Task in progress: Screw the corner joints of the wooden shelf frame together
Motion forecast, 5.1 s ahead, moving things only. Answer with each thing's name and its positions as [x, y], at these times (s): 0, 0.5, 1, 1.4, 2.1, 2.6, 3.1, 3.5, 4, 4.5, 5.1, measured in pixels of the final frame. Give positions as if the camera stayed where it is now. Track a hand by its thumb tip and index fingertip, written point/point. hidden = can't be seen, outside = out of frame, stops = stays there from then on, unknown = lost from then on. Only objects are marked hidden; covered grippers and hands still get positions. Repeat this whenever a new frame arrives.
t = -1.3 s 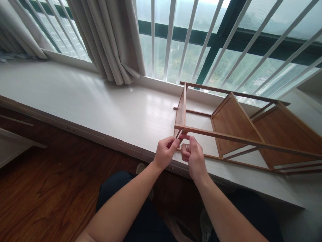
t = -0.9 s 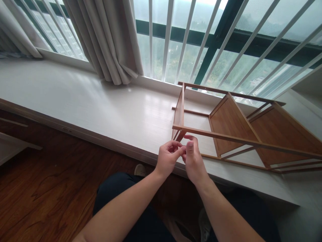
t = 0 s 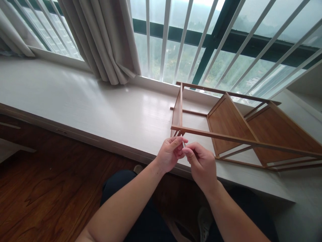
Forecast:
right hand: [184, 149]/[183, 156] [179, 145]/[178, 150] [179, 144]/[178, 150] [177, 144]/[176, 149] [178, 146]/[176, 159] [179, 147]/[177, 152] [178, 145]/[172, 150] [180, 145]/[176, 150] [180, 142]/[176, 149] [181, 143]/[177, 148] [181, 143]/[180, 149]

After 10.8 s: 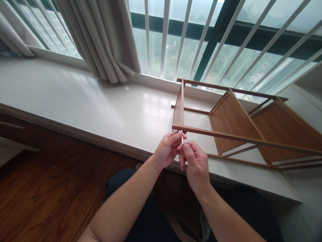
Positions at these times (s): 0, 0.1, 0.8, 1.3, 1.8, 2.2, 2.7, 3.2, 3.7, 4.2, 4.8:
right hand: [185, 144]/[179, 151] [184, 145]/[178, 151] [183, 141]/[178, 150] [185, 143]/[179, 151] [179, 145]/[178, 150] [177, 144]/[177, 148] [179, 144]/[176, 150] [185, 143]/[178, 149] [183, 143]/[179, 149] [177, 145]/[179, 150] [183, 141]/[178, 148]

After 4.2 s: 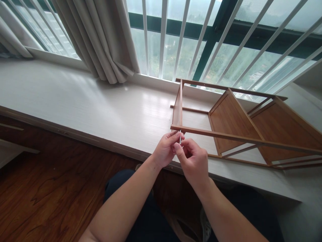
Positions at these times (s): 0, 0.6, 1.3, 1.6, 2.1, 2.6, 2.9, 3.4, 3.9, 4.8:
right hand: [175, 146]/[178, 151] [181, 142]/[176, 150] [177, 146]/[176, 151] [176, 146]/[176, 151] [177, 143]/[177, 152] [182, 141]/[177, 150] [184, 143]/[177, 152] [177, 144]/[176, 151] [177, 143]/[178, 151] [184, 142]/[176, 151]

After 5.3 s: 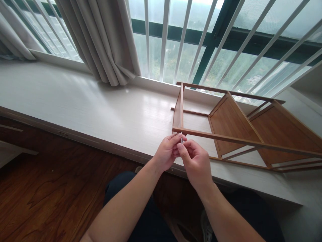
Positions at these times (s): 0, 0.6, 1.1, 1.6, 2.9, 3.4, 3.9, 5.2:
right hand: [178, 145]/[179, 151] [184, 144]/[178, 151] [185, 144]/[178, 152] [178, 147]/[178, 152] [184, 143]/[177, 152] [184, 145]/[176, 154] [177, 147]/[178, 153] [185, 143]/[178, 155]

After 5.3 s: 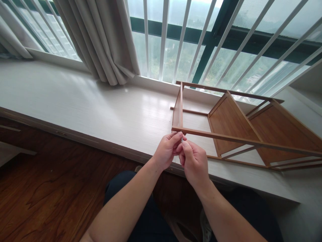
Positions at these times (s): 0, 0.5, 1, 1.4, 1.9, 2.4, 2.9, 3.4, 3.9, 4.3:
right hand: [184, 142]/[178, 154] [180, 144]/[177, 154] [182, 140]/[182, 155] [180, 143]/[181, 158] [179, 142]/[180, 157] [177, 143]/[180, 158] [176, 144]/[178, 159] [179, 142]/[178, 159] [182, 141]/[177, 156] [181, 140]/[182, 159]

